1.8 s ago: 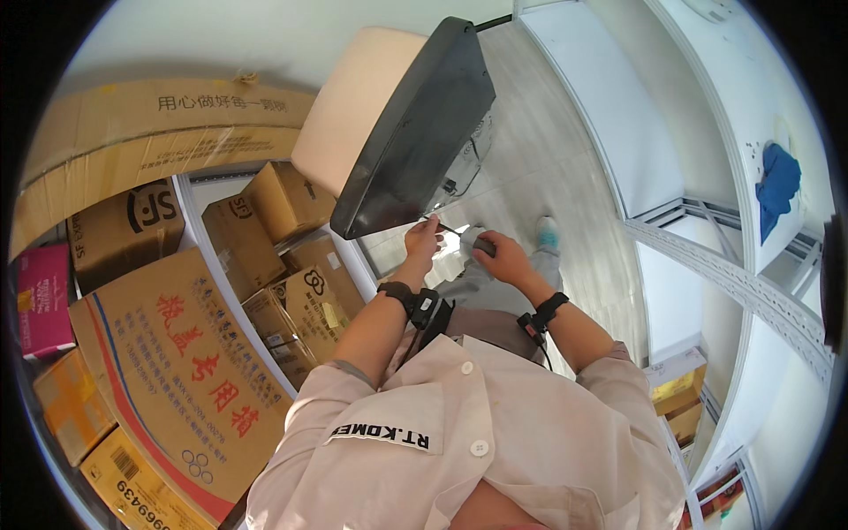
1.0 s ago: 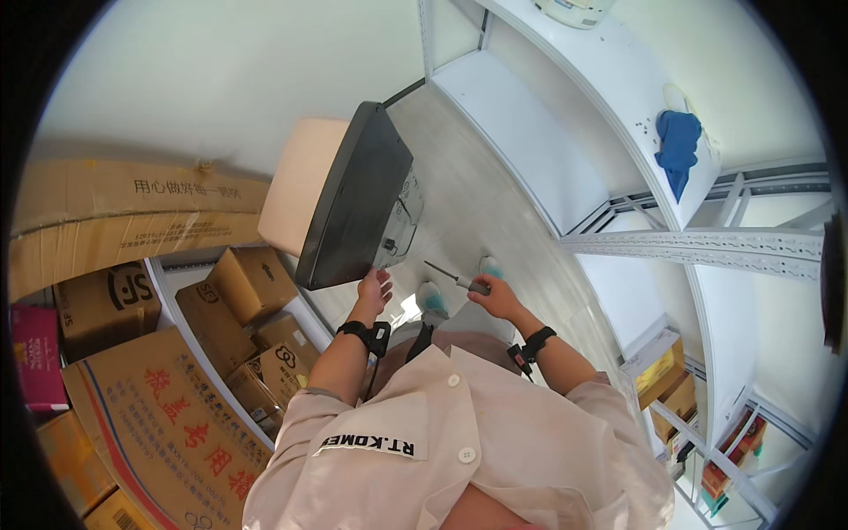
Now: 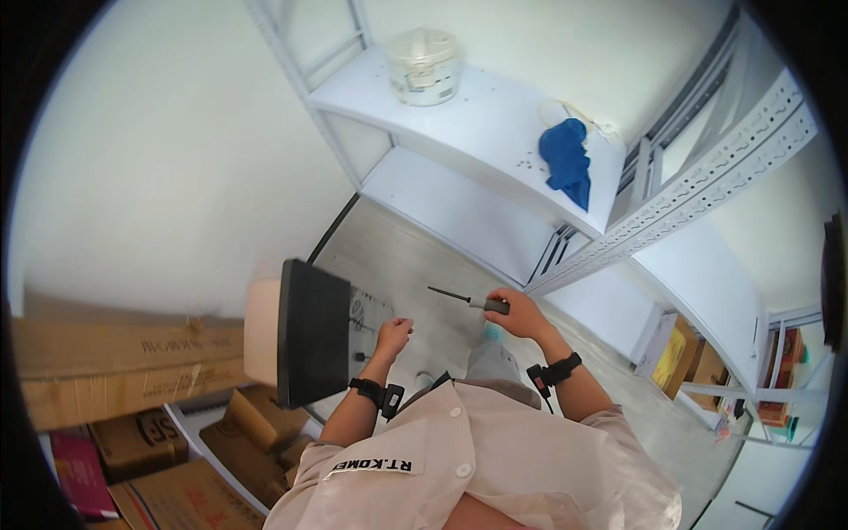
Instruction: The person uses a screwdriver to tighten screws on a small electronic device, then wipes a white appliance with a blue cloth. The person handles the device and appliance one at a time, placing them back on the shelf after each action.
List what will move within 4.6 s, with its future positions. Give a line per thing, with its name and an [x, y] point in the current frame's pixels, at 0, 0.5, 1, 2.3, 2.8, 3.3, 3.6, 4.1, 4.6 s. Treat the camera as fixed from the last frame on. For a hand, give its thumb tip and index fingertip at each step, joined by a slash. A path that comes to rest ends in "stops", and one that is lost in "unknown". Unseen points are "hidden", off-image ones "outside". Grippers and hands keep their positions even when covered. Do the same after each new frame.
grey-handled screwdriver: [474, 302] [571, 234] [578, 213] [568, 191] [533, 218] [439, 278] [391, 317] [372, 279] [350, 252]
small dark screw: hidden hidden hidden [520, 156] [476, 196] [384, 275] [343, 315] [330, 282] [319, 269]
left hand: [410, 320]/[411, 323] [517, 216]/[514, 215] [539, 179]/[538, 175] [512, 146]/[515, 146] [467, 192]/[466, 185] [372, 274]/[374, 268] [331, 317]/[336, 310] [326, 282]/[335, 280] [313, 270]/[320, 268]
right hand: [488, 315]/[492, 301] [581, 248]/[582, 238] [589, 228]/[589, 220] [579, 206]/[578, 194] [548, 231]/[545, 221] [468, 286]/[458, 265] [424, 326]/[412, 310] [403, 286]/[390, 269] [378, 253]/[365, 239]

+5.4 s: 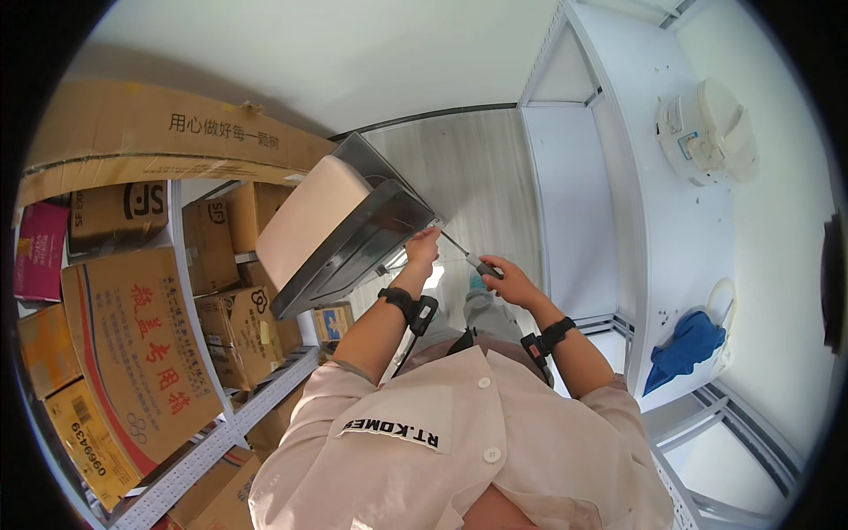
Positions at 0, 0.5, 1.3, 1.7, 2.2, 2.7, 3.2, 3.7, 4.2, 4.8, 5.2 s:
grey-handled screwdriver: [472, 258] [464, 253] [461, 250] [456, 250] [458, 250] [458, 251] [459, 251] [472, 255] [477, 250] [422, 305] [494, 316]
left hand: [438, 228]/[438, 229] [431, 222]/[432, 224] [429, 221]/[430, 225] [429, 223]/[431, 226] [432, 223]/[433, 225] [434, 220]/[433, 227] [428, 218]/[433, 223] [429, 220]/[433, 224] [403, 251]/[408, 253] [367, 284]/[379, 283] [432, 279]/[438, 277]
right hand: [484, 277]/[480, 261] [475, 272]/[471, 256] [473, 268]/[467, 253] [469, 263]/[462, 254] [474, 257]/[475, 254] [484, 259]/[475, 264] [474, 266]/[472, 268] [488, 273]/[487, 268] [485, 282]/[483, 265] [420, 330]/[421, 311] [484, 340]/[496, 319]

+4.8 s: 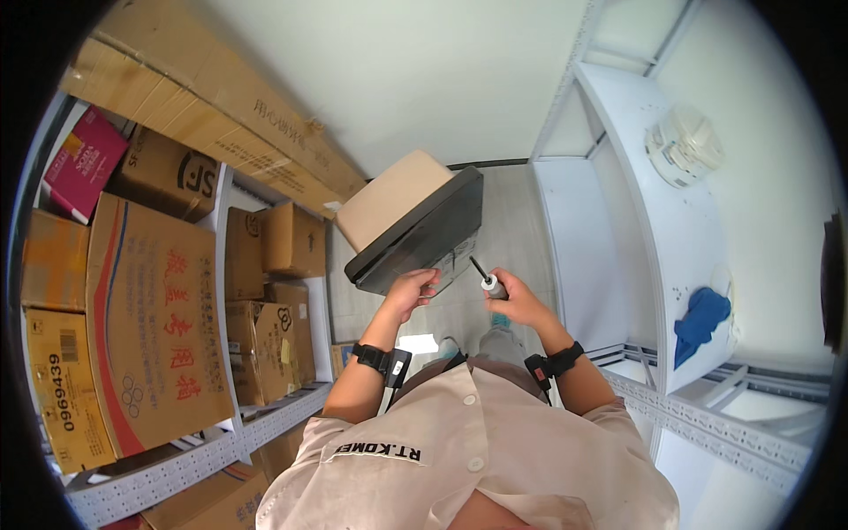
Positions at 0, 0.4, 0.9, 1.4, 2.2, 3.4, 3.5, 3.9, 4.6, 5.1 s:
grey-handled screwdriver: [488, 281] [547, 290] [641, 341] [654, 360] [669, 347] [533, 262] [532, 261] [524, 248] [508, 248] [505, 245]
small dark screw: hidden hidden hidden hidden [671, 298] [489, 221] [488, 220] [489, 215] [479, 223] [478, 225]
left hand: [431, 271]/[439, 274] [495, 260]/[497, 261] [639, 293]/[636, 291] [666, 291]/[665, 283] [671, 290]/[667, 292] [483, 218]/[490, 218] [481, 215]/[488, 216] [484, 209]/[491, 213] [472, 217]/[477, 219] [473, 221]/[478, 222]
right hand: [486, 304]/[485, 288] [541, 310]/[547, 297] [635, 357]/[640, 350] [648, 372]/[652, 368] [663, 363]/[668, 354] [550, 295]/[552, 269] [547, 292]/[550, 266] [539, 275]/[539, 254] [522, 271]/[518, 253] [518, 264]/[511, 253]

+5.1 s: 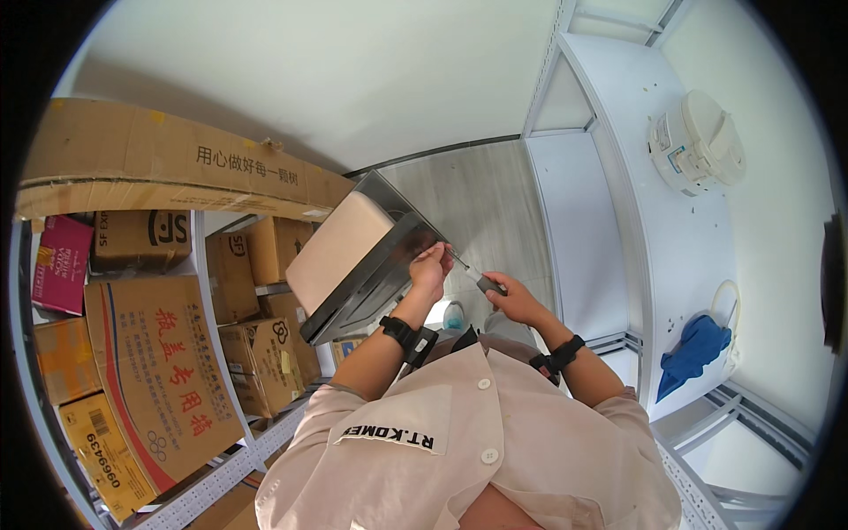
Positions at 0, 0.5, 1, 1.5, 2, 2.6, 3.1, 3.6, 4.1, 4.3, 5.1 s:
grey-handled screwdriver: [473, 272] [471, 271] [473, 271] [473, 271] [477, 273] [494, 273] [525, 294] [618, 330] [671, 366] [668, 369] [650, 365]
left hand: [439, 244]/[444, 244] [444, 246]/[447, 245] [444, 242]/[447, 247] [439, 239]/[446, 243] [436, 241]/[444, 242] [447, 243]/[455, 244] [471, 260]/[479, 262] [584, 287]/[588, 288] [663, 324]/[664, 317] [662, 319]/[663, 313] [653, 311]/[652, 309]
right hand: [487, 294]/[481, 278] [492, 279]/[485, 275] [487, 287]/[491, 278] [494, 283]/[486, 287] [497, 286]/[490, 285] [512, 290]/[505, 287] [536, 318]/[531, 309] [620, 358]/[619, 345] [668, 388]/[666, 379] [667, 389]/[665, 380] [654, 384]/[652, 375]

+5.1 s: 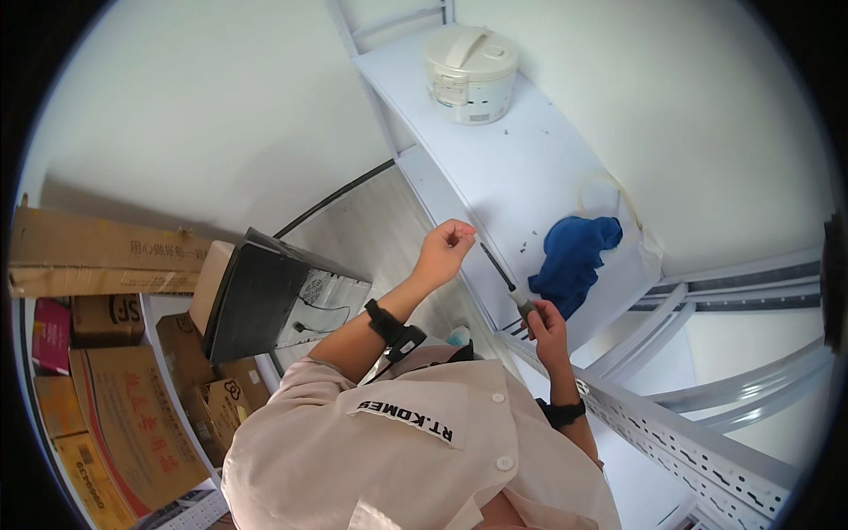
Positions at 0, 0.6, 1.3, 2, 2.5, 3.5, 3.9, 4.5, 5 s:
grey-handled screwdriver: [515, 294] [428, 287] [342, 302] [300, 303] [273, 320] [258, 320] stops
small dark screw: [474, 235] [366, 259] [287, 291] [265, 285] [248, 304] [245, 301] [247, 301] hidden hidden
left hand: [471, 236]/[472, 235] [361, 263]/[363, 257] [280, 290]/[287, 288] [258, 286]/[266, 283] [242, 305]/[249, 301] [238, 300]/[245, 298] [240, 301]/[247, 297] [243, 302]/[252, 296] [240, 298]/[249, 304]
right hand: [529, 312]/[527, 304] [449, 301]/[446, 292] [358, 311]/[358, 304] [315, 319]/[316, 303] [286, 337]/[287, 319] [269, 336]/[275, 323] [269, 333]/[273, 323] [275, 333]/[275, 317] [272, 329]/[277, 314]

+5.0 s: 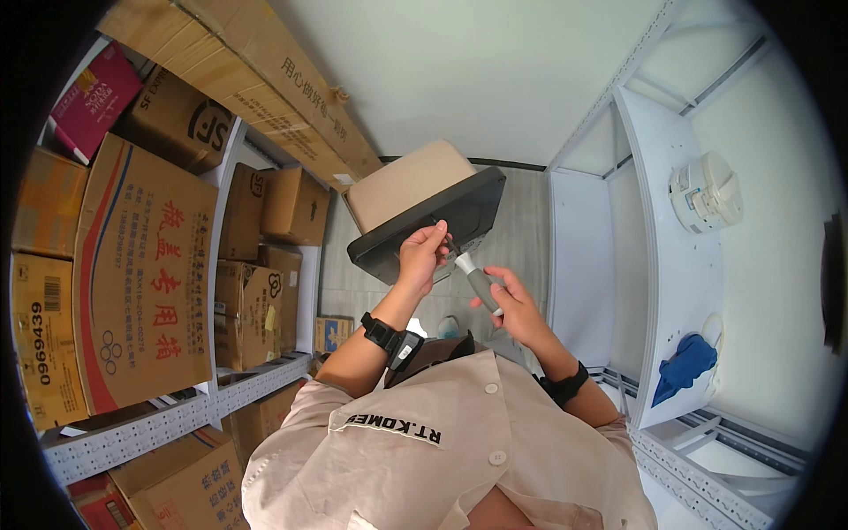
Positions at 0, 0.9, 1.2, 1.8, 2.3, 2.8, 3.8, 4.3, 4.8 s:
grey-handled screwdriver: [465, 262] [461, 269] [463, 269] [461, 268] [457, 267] [459, 267] [468, 270] [466, 275] [501, 296]
left hand: [441, 222]/[446, 234] [419, 232]/[420, 206] [421, 235]/[421, 208] [455, 271]/[445, 268] [467, 269]/[472, 271] [459, 264]/[470, 261] [458, 260]/[470, 254] [459, 263]/[468, 260] [496, 283]/[504, 278]
right hand: [487, 288]/[486, 271] [478, 301]/[490, 288] [489, 298]/[500, 285] [489, 295]/[496, 285] [476, 304]/[480, 290] [499, 300]/[494, 290] [501, 299]/[490, 291] [495, 307]/[489, 296] [500, 334]/[519, 316]

